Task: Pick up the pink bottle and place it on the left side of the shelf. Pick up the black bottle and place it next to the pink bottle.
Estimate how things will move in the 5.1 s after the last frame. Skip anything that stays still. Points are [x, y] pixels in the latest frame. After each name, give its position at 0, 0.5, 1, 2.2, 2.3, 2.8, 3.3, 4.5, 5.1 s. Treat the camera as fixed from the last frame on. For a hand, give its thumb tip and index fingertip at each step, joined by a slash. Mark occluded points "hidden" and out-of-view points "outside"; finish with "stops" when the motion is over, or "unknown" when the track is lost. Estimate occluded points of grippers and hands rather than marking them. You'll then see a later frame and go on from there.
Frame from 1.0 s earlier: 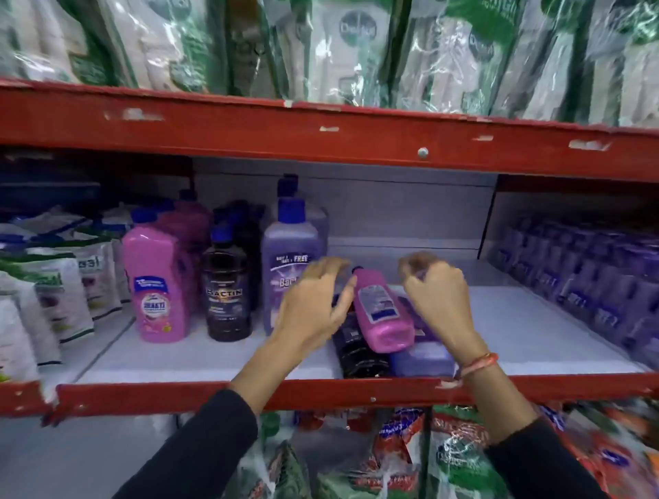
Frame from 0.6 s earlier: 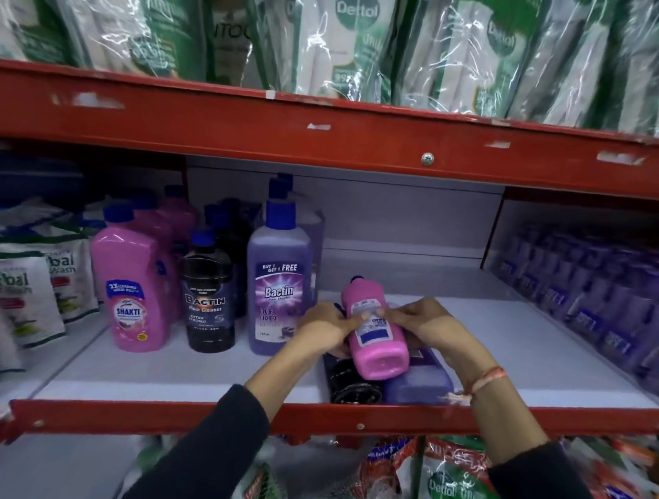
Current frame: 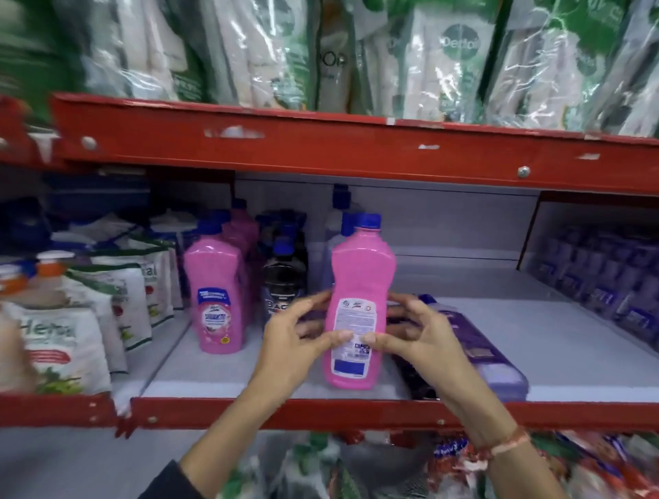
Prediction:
pink cleaner bottle: [359, 306] [203, 318] [198, 317] stops
black cleaner bottle: [417, 379] [417, 379] [417, 379] [417, 379] [417, 379] [421, 353] [396, 331] [279, 327] [278, 321]
left hand: [346, 340]/[338, 294] [200, 347]/[183, 306] [171, 341]/[175, 336] [286, 339]/[293, 326] [335, 346]/[340, 339] [433, 356]/[420, 355] [389, 367]/[376, 324] [271, 363]/[245, 297] [296, 349]/[297, 324]
right hand: [365, 340]/[376, 299] [214, 344]/[225, 302] [173, 382]/[201, 342] [371, 337]/[367, 329] [433, 345]/[430, 340] [458, 350]/[442, 345] [406, 347]/[424, 296] [289, 366]/[285, 327] [332, 361]/[335, 317]

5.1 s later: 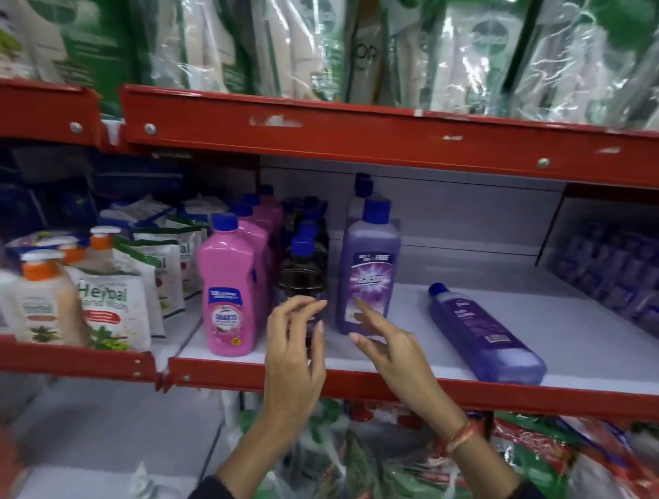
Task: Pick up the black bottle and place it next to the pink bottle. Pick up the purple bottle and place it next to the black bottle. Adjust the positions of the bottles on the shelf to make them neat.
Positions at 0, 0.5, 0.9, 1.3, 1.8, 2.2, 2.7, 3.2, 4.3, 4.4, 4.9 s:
black cleaner bottle: [300, 288] [300, 288] [300, 288] [300, 288] [300, 288] [300, 288] [300, 288] [300, 288] [300, 288] [300, 288] [297, 309]
purple cleaner bottle: [485, 335] [482, 335] [471, 316] [403, 295] [395, 295] [388, 295] [388, 289] [381, 288] stops
left hand: [318, 322]/[320, 299] [469, 321]/[461, 337] [467, 323]/[455, 297] [383, 327]/[368, 282] [374, 323]/[370, 316] [398, 337]/[361, 279] [377, 330]/[355, 279] [183, 304]/[189, 278] [212, 335]/[221, 295] [266, 346]/[267, 296] [259, 331]/[273, 277]
right hand: [350, 336]/[354, 297] [497, 311]/[503, 344] [494, 317]/[490, 307] [417, 321]/[438, 281] [374, 350]/[408, 295] [389, 347]/[399, 298] [396, 333]/[421, 284] [249, 328]/[258, 286] [313, 311]/[317, 282] [319, 312]/[332, 276] [313, 338]/[316, 285]

